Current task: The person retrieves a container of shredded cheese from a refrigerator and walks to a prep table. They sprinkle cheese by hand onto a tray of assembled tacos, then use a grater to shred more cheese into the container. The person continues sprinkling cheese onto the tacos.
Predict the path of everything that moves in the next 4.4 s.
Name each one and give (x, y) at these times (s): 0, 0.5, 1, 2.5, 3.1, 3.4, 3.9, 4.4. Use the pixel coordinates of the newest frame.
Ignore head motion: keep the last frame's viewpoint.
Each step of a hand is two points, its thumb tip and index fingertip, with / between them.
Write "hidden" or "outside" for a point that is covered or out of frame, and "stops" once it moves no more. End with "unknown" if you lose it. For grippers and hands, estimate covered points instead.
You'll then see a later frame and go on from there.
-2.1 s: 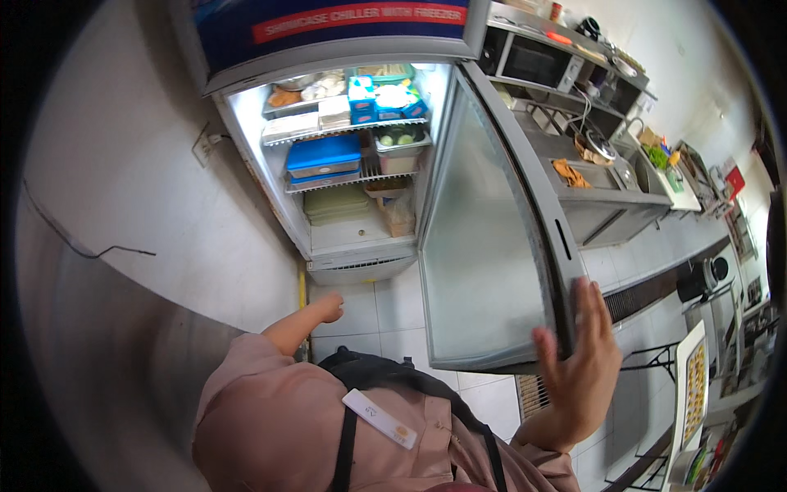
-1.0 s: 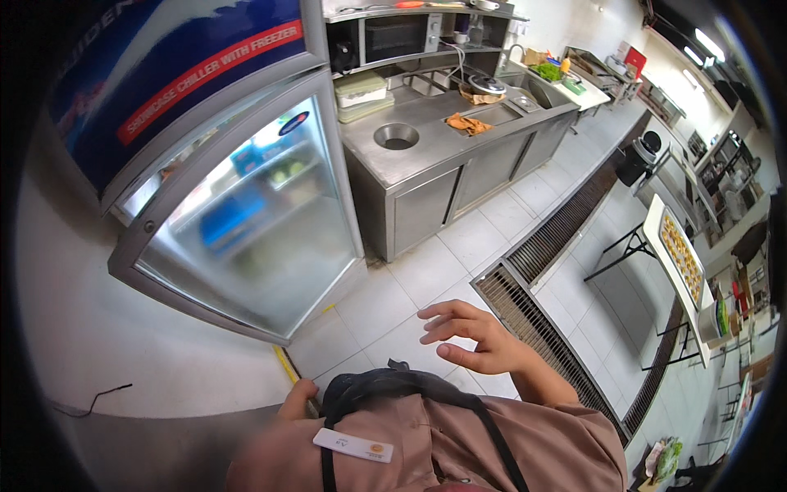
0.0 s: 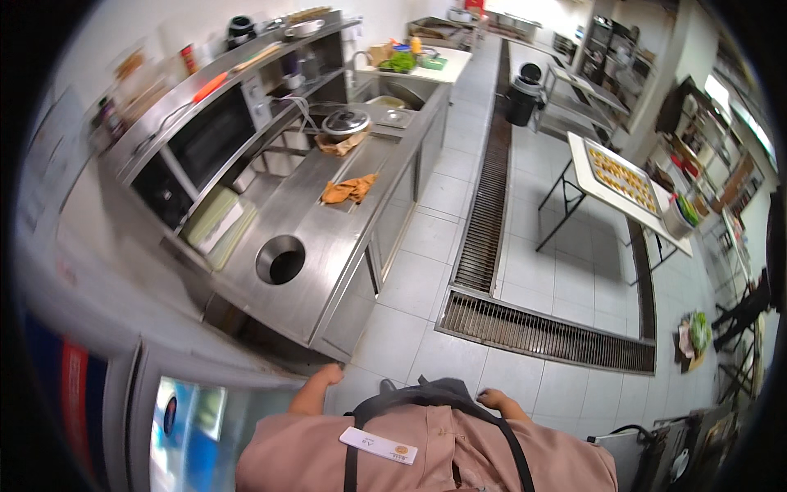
green container of shredded cheese: (432, 63) (432, 63) (432, 63) (432, 63) (434, 62) (436, 66) (495, 73) (578, 93)
left hand: (342, 376)/(337, 376) (386, 302)/(377, 303) (390, 250)/(387, 252) (462, 89)/(463, 91) (440, 64)/(438, 68) (438, 68)/(438, 70) (489, 71)/(488, 70) (566, 85)/(570, 89)
right hand: (476, 401)/(479, 400) (487, 372)/(487, 377) (542, 249)/(543, 253) (538, 141)/(539, 146) (521, 120)/(522, 126) (520, 113)/(522, 118) (538, 104)/(538, 108) (591, 97)/(586, 100)

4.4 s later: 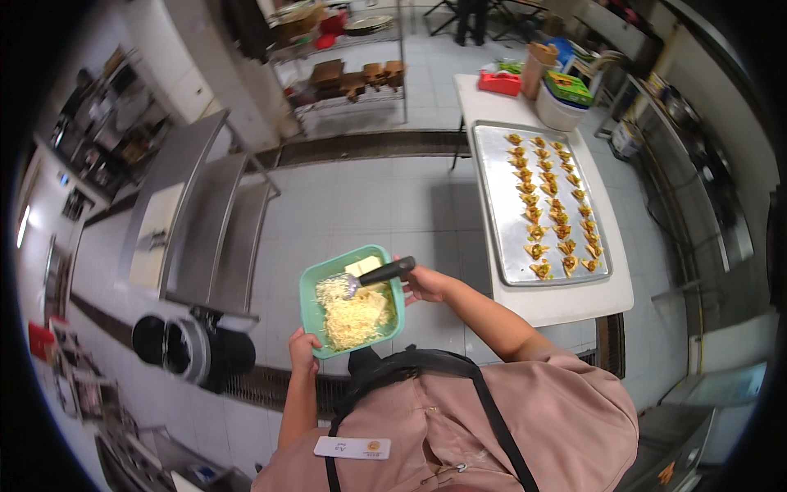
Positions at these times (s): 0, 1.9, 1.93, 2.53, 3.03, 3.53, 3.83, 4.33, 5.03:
green container of shredded cheese: (352, 301) (520, 124) (520, 126) (527, 134) (543, 179) (565, 195) (581, 196) (581, 209) (577, 255)
left hand: (314, 342)/(317, 323) (538, 115)/(552, 117) (537, 113)/(551, 115) (535, 125)/(537, 129) (559, 147)/(565, 151) (573, 178)/(580, 183) (588, 186)/(592, 191) (601, 192)/(602, 196) (615, 244)/(615, 246)
right hand: (395, 258)/(383, 273) (534, 143)/(535, 149) (533, 145)/(535, 150) (515, 169)/(519, 177) (531, 208)/(535, 212) (546, 219)/(551, 224) (563, 218)/(567, 223) (561, 231)/(565, 235) (558, 270)/(560, 280)

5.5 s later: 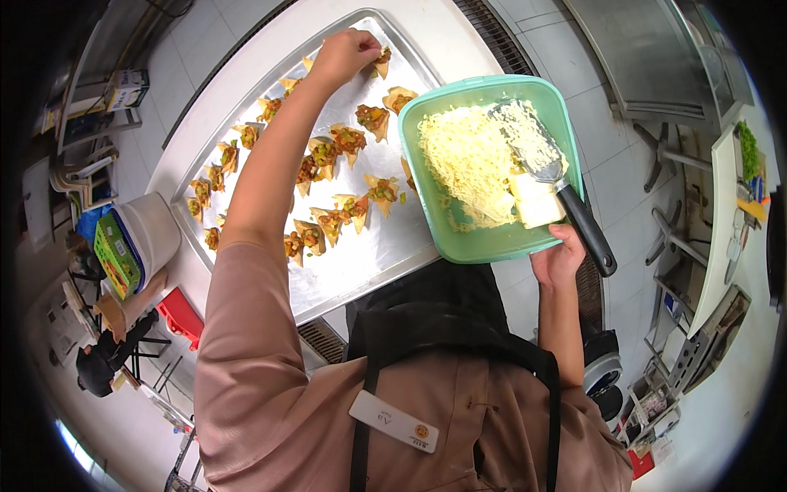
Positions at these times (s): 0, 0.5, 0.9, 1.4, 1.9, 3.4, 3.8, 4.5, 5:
green container of shredded cheese: (491, 169) (486, 163) (487, 163) (476, 159) (474, 161) (492, 171) (495, 173) (482, 162) (462, 161)
left hand: (378, 51)/(375, 46) (376, 46)/(379, 41) (438, 147)/(440, 125) (427, 145)/(427, 130) (428, 139)/(424, 127) (330, 47)/(326, 48) (338, 48)/(340, 48) (441, 151)/(443, 128) (409, 146)/(407, 130)
right hand: (557, 226)/(544, 191) (551, 221)/(538, 186) (547, 218)/(534, 188) (541, 217)/(526, 180) (538, 217)/(528, 186) (556, 232)/(544, 194) (557, 234)/(547, 198) (545, 220)/(533, 189) (532, 218)/(519, 180)

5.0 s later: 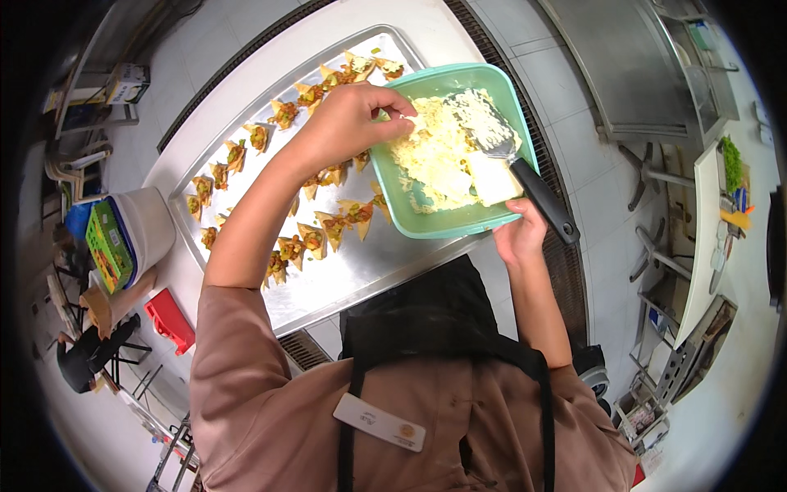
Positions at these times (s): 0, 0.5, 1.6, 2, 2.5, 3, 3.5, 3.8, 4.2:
green container of shredded cheese: (451, 151) (451, 154) (457, 150) (439, 156) (427, 158) (433, 163) (435, 166) (432, 161) (425, 158)
left hand: (408, 129)/(406, 117) (313, 65)/(313, 63) (406, 111)/(410, 99) (425, 151)/(430, 138) (382, 134)/(384, 123) (291, 92)/(292, 88) (302, 97)/(301, 91) (291, 92)/(291, 86) (341, 112)/(352, 107)
right hand: (514, 200)/(501, 169) (514, 204)/(501, 173) (517, 200)/(504, 174) (503, 204)/(491, 175) (491, 205)/(479, 175) (501, 211)/(487, 181) (502, 212)/(488, 183) (501, 209)/(487, 179) (496, 206)/(481, 173)

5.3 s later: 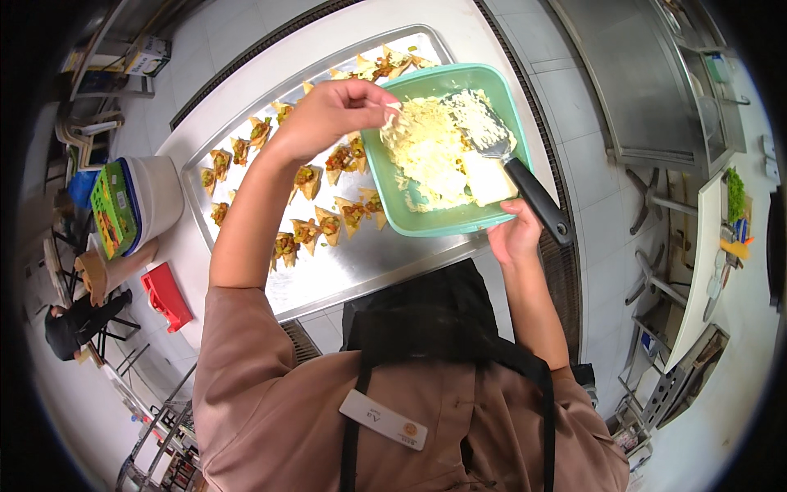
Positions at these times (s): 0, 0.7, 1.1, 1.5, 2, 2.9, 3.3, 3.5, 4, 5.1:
green container of shredded cheese: (445, 150) (451, 159) (457, 161) (448, 155) (440, 154) (436, 161) (447, 164) (444, 162) (441, 157) (384, 208)
left hand: (391, 113)/(393, 107) (303, 91)/(306, 87) (307, 93)/(307, 89) (307, 88)/(310, 81) (412, 146)/(414, 129) (269, 95)/(277, 93) (268, 122)/(270, 119) (272, 117)/(271, 114) (295, 103)/(298, 95) (348, 199)/(341, 187)
right hand: (508, 201)/(495, 172) (516, 212)/(503, 180) (520, 213)/(508, 180) (513, 206)/(501, 174) (504, 206)/(490, 175) (505, 212)/(492, 179) (510, 216)/(500, 181) (509, 213)/(498, 179) (509, 209)/(498, 178) (459, 233)/(450, 219)

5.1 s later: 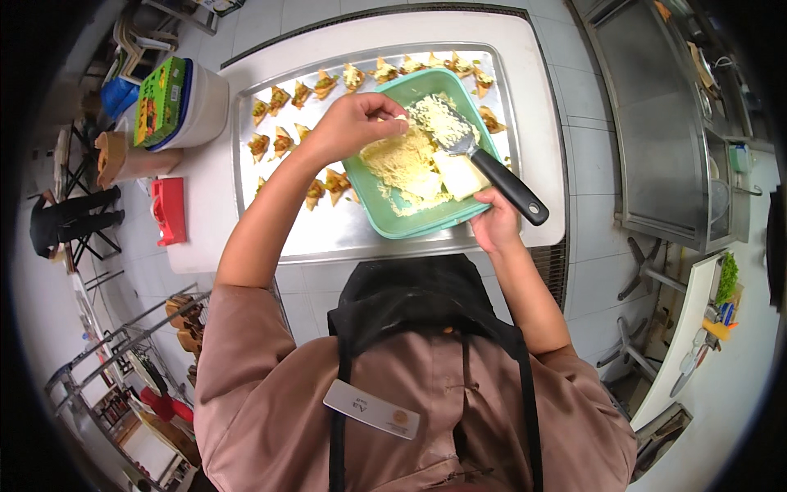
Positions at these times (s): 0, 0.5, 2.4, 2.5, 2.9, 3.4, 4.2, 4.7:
green container of shredded cheese: (421, 154) (384, 159) (366, 150) (367, 151) (373, 162) (376, 167) (353, 155) (351, 154)
left hand: (402, 125)/(396, 120) (307, 65)/(310, 66) (314, 130)/(317, 124) (309, 121)/(313, 116) (282, 78)/(284, 77) (289, 88)/(293, 85) (337, 149)/(348, 133) (316, 129)/(323, 120)
right hand: (476, 192)/(472, 179) (431, 205)/(429, 178) (406, 197)/(407, 173) (407, 198)/(407, 174) (413, 212)/(416, 183) (415, 218)/(415, 189) (397, 202)/(398, 181) (394, 201)/(394, 175)

